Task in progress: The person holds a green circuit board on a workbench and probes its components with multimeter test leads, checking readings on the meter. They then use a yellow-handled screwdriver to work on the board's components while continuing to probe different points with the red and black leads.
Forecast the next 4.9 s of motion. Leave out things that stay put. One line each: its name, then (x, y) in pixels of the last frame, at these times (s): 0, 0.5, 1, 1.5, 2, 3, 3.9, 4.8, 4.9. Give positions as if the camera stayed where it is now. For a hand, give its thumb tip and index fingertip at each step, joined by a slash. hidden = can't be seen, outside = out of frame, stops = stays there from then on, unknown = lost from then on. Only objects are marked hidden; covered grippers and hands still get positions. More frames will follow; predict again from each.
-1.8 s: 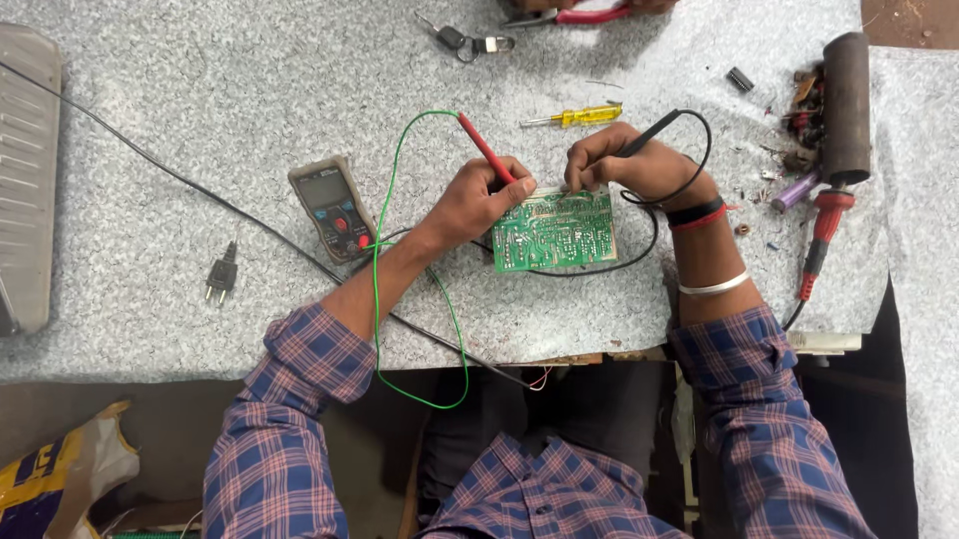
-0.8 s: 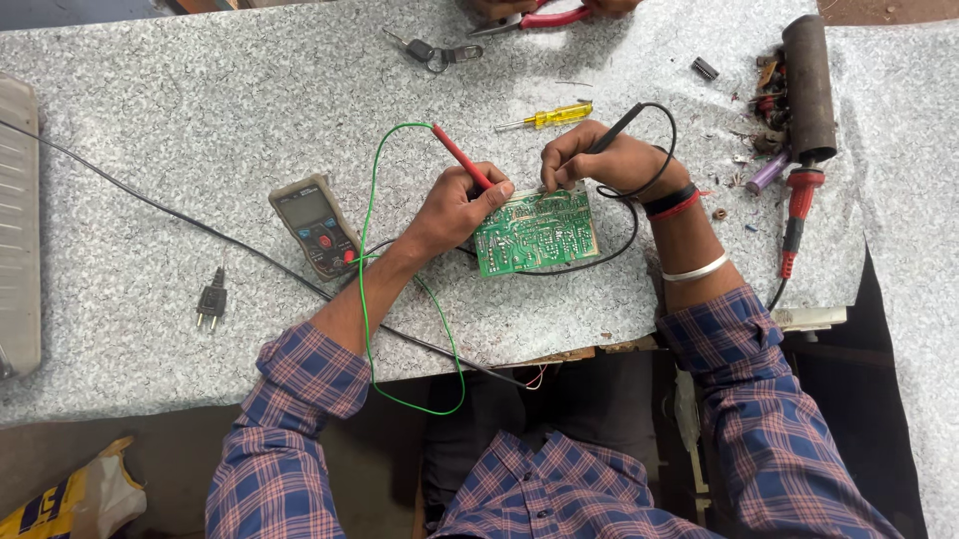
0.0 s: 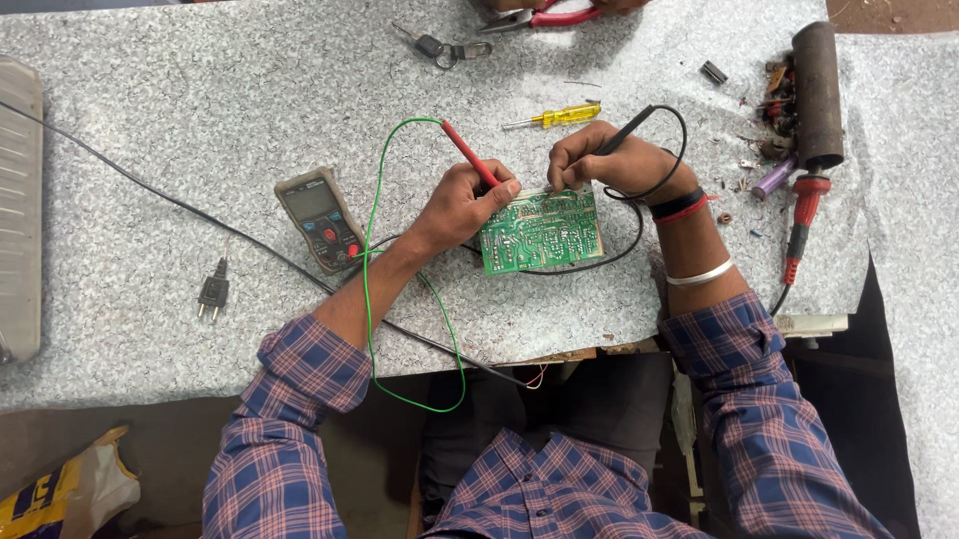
left hand: (518, 189)/(512, 199) (519, 190)/(513, 197) (517, 187)/(504, 204) (511, 184)/(493, 205) (502, 180)/(488, 200) (498, 176)/(497, 195) (493, 163)/(498, 205) (484, 169)/(481, 205) (486, 168)/(485, 202)
right hand: (573, 182)/(559, 192) (567, 182)/(557, 191) (562, 185)/(554, 193) stops

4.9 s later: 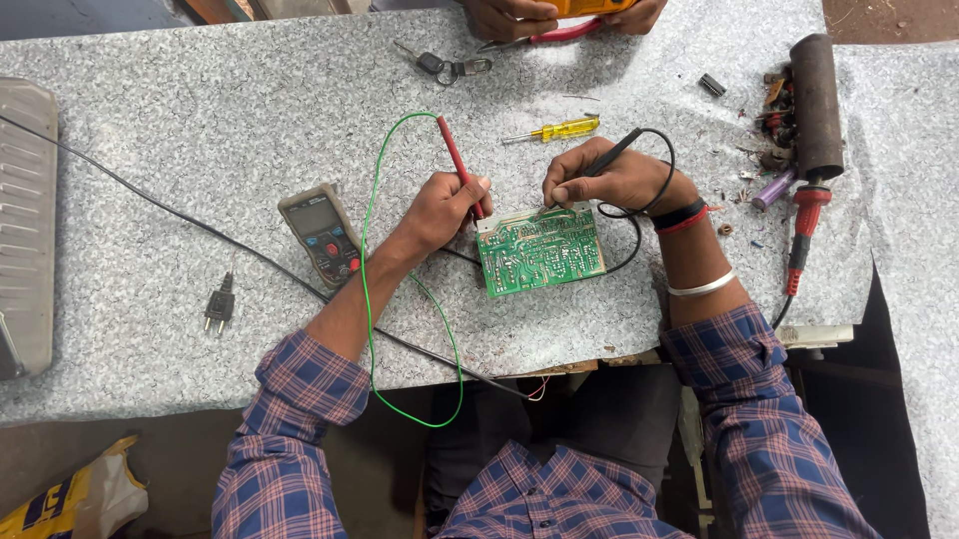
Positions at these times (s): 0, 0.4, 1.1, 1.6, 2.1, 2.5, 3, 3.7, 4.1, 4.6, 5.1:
green circuit board: (541, 250) (541, 249) (541, 247) (541, 247) (540, 247) (534, 242) (539, 230) (548, 221) stops
black test probe: (604, 160) (605, 160) (605, 159) (603, 160) (603, 160) (601, 161) (607, 150) (614, 141) (615, 140) (609, 140) (616, 137)
left hand: (488, 180)/(487, 213) (489, 178)/(488, 213) (494, 179)/(491, 212) (502, 189)/(495, 219) (489, 196)/(502, 212) (485, 183)/(494, 200) (480, 180)/(488, 185) (496, 208)/(496, 177) (494, 199)/(495, 187) (494, 193)/(495, 189) (490, 192)/(494, 191)
right hand: (557, 199)/(551, 207) (558, 198)/(552, 205) (559, 197)/(551, 204) (557, 197)/(551, 204) (559, 196)/(550, 203) (556, 196)/(551, 204) (558, 181)/(554, 185) (565, 167)/(559, 174) (564, 162)/(556, 172) (558, 155)/(551, 163) (569, 135)/(557, 165)

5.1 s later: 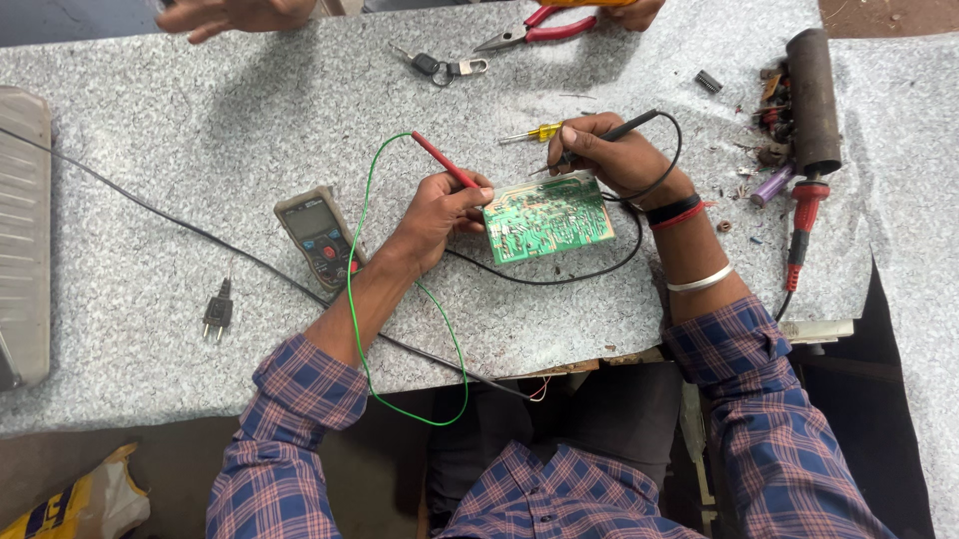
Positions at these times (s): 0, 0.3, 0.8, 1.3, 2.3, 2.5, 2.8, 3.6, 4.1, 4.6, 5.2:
green circuit board: (547, 219) (543, 220) (542, 223) (538, 220) (534, 226) (533, 225) (525, 228) (520, 234) stops
black test probe: (613, 135) (616, 141) (605, 153) (602, 153) (597, 156) (595, 157) (587, 161) (588, 164) (592, 162) (580, 168) (580, 166)
left hand: (488, 192)/(491, 191) (484, 191)/(485, 193) (485, 188)/(486, 191) (481, 186)/(482, 187) (479, 188)/(480, 189) (477, 189)/(479, 190) (469, 188)/(471, 190) (469, 193)/(470, 191) stops
right hand: (566, 134)/(554, 164) (566, 154)/(560, 177) (553, 184)/(549, 180) (549, 184)/(542, 180) (546, 187)/(536, 185) (543, 189)/(532, 186) (539, 190)/(529, 188) (538, 198)/(533, 193) (541, 197)/(532, 191) (532, 203)/(517, 194) (534, 202)/(517, 193)

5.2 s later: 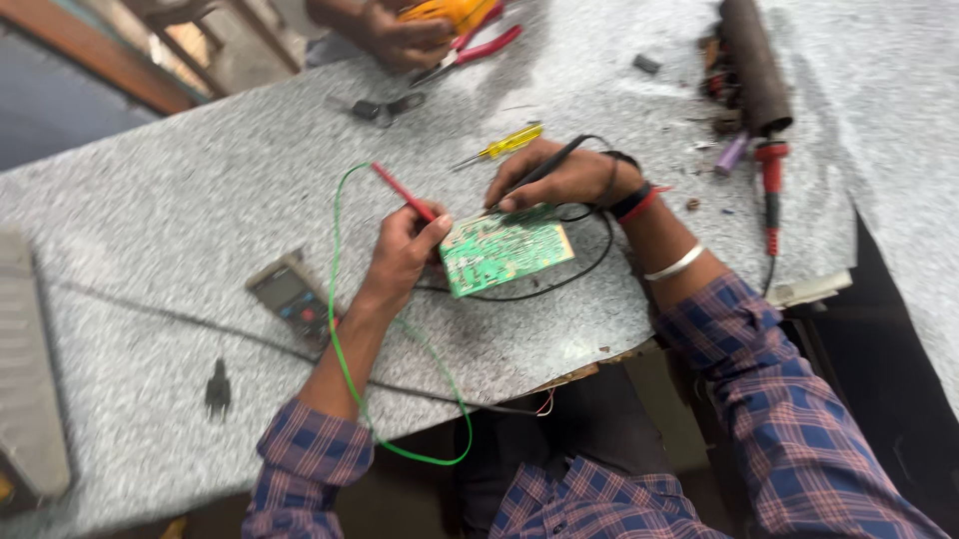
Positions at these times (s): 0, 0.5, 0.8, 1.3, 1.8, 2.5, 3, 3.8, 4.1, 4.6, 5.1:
green circuit board: (505, 250) (513, 249) (508, 252) (513, 247) (520, 242) (532, 252) (541, 244) stops
red test probe with green lead: (405, 193) (410, 189) (410, 191) (409, 195) (408, 188) (417, 221) (463, 218) (462, 218) (460, 217) stops
black test probe: (544, 168) (549, 165) (549, 167) (549, 156) (638, 170) (617, 260) (591, 285) (585, 289) stops
left hand: (447, 218)/(449, 217) (453, 218)/(455, 218) (457, 218)/(456, 220) (453, 217)/(456, 222) (459, 213)/(457, 215) (477, 234)/(468, 237) (499, 227)/(499, 224) stops
right hand: (505, 213)/(489, 207) (510, 209)/(494, 205) (510, 213)/(493, 212) (510, 201)/(499, 201) (587, 178)/(582, 174) (581, 249)/(580, 235) (548, 268)/(547, 260) (546, 264)/(538, 263) (546, 263)/(537, 258) (545, 264)/(536, 258) (544, 270)/(536, 267)

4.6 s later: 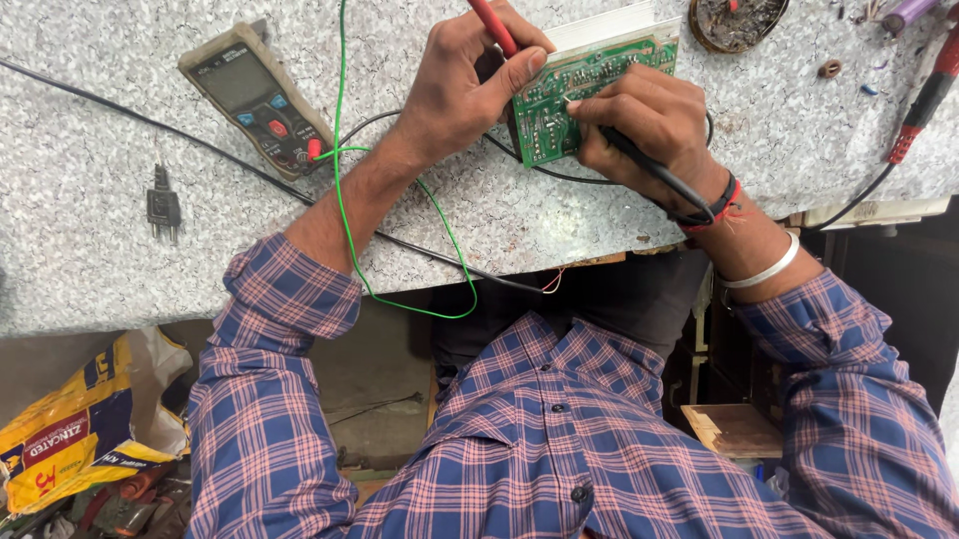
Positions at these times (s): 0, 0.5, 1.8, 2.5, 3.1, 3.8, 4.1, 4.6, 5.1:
green circuit board: (592, 93) (591, 89) (590, 93) (588, 90) (583, 94) (579, 97) stops
red test probe with green lead: (493, 25) (490, 20) (483, 8) (491, 5) (484, 11) (475, 12) (475, 8) (480, 2) (471, 5)
black test probe: (641, 159) (638, 167) (725, 124) (745, 79) (765, 36) stops
yellow-handled screwdriver: outside outside outside outside outside (733, 40) (621, 122) (628, 150) (652, 141)
right hand: (590, 120)/(584, 110) (586, 127)/(580, 123) (659, 55)/(668, 40) outside outside outside/(613, 25) (576, 105)/(570, 95) (583, 123)/(573, 123) (606, 108)/(597, 108)

